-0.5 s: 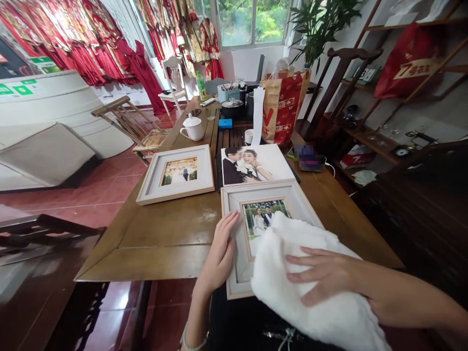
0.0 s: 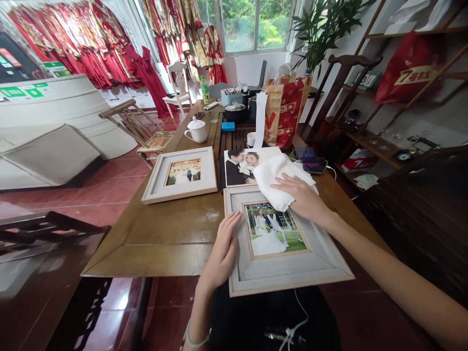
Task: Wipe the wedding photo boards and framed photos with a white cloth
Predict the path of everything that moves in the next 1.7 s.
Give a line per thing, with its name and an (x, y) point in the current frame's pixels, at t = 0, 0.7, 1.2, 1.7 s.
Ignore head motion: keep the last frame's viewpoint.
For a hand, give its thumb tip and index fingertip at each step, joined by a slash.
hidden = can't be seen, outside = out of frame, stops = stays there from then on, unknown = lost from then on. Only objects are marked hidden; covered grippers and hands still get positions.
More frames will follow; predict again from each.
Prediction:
white cloth: (282, 180) (280, 261) (335, 240) (330, 230)
framed green garden wedding photo: (276, 235) (276, 234) (271, 235) (229, 248)
left hand: (236, 237)/(244, 216) (236, 235)/(240, 215) (236, 240)/(213, 212) (184, 262)/(165, 240)
right hand: (290, 197)/(272, 188) (304, 283)/(260, 270) (360, 261)/(337, 258) (333, 281)/(321, 241)

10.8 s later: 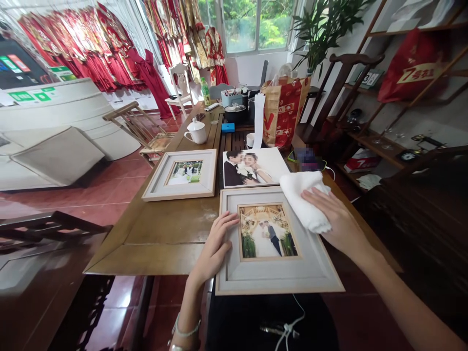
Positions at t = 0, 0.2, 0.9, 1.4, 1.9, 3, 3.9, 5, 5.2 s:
white cloth: (306, 198) (298, 191) (317, 221) (295, 207) (317, 230) (321, 234) hidden hidden (299, 191)
right hand: (309, 217)/(298, 194) (294, 209)/(277, 190) (331, 243)/(306, 221) (298, 231)/(276, 213) (327, 255)/(307, 233) (332, 248)/(308, 232) unknown

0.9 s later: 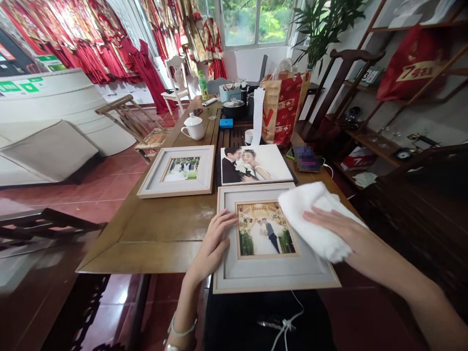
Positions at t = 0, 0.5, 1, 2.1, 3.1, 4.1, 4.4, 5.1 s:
white cloth: (316, 218) (294, 205) (316, 228) (320, 232) hidden hidden (298, 189) (284, 225)
left hand: (229, 236)/(241, 222) (229, 237)/(241, 222) (230, 236)/(241, 221) (230, 234)/(241, 220) (230, 234)/(241, 220) (228, 235)/(239, 219) (229, 235)/(238, 219) (227, 231)/(236, 214)
right hand: (329, 241)/(305, 218) (297, 229)/(275, 210) (326, 252)/(306, 231) (331, 246)/(307, 229) unknown

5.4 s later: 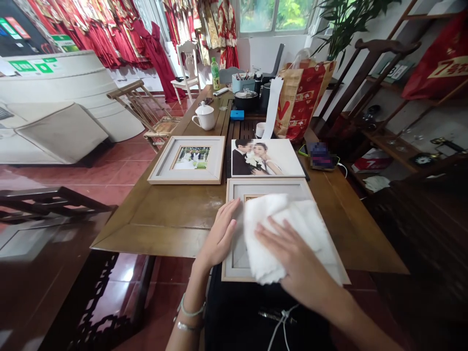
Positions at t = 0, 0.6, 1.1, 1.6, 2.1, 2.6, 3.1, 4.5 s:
white cloth: (287, 237) (271, 262) (299, 262) (267, 191) (289, 190) (294, 184) (276, 188) (315, 195)
left hand: (235, 220)/(242, 201) (230, 218)/(240, 200) (238, 223)/(243, 202) (237, 227)/(248, 220) (235, 227)/(248, 223) (234, 228)/(243, 229) stops
right hand: (292, 271)/(254, 232) (269, 302)/(230, 261) (324, 297)/(269, 278) (274, 209)/(246, 194) (297, 211)/(270, 197) (289, 203)/(268, 187) (274, 208)/(254, 196) (316, 223)/(285, 198)

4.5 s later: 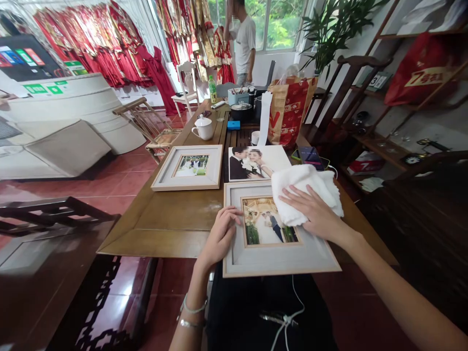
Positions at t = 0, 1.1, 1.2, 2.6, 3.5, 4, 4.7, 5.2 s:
white cloth: (306, 194) (297, 216) (300, 226) hidden (301, 262) (288, 210) (325, 249) (307, 204)
left hand: (234, 226)/(242, 228) (235, 223)/(241, 229) (235, 223)/(242, 228) (234, 224)/(241, 229) (235, 222)/(243, 204) stops
right hand: (309, 220)/(279, 199) (307, 243)/(269, 222) (312, 253)/(271, 232) unknown

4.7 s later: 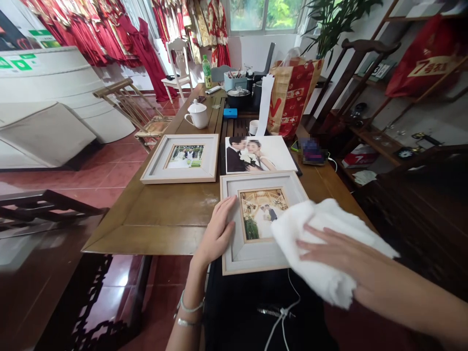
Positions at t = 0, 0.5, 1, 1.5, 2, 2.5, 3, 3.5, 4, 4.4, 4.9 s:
white cloth: (325, 246) (308, 199) (320, 219) (257, 183) (274, 184) (309, 187) (322, 241) (303, 189) (320, 244) (302, 206) (296, 210)
left hand: (234, 220)/(239, 198) (231, 221)/(240, 200) (232, 221)/(242, 201) (231, 222)/(244, 210) (230, 221)/(242, 218) (230, 222)/(243, 217) (235, 218)/(242, 208) (232, 221)/(242, 213) (232, 220)/(247, 204) (233, 222)/(247, 203) (233, 213)/(243, 198)
right hand: (360, 283)/(300, 259) (312, 227)/(281, 203) (342, 240)/(309, 218) (264, 201)/(236, 190) (283, 203)/(256, 190) (312, 211)/(287, 188) (349, 260)/(304, 246) (308, 211)/(284, 189) (351, 277)/(296, 245) (311, 230)/(281, 205) (289, 233)/(265, 204)

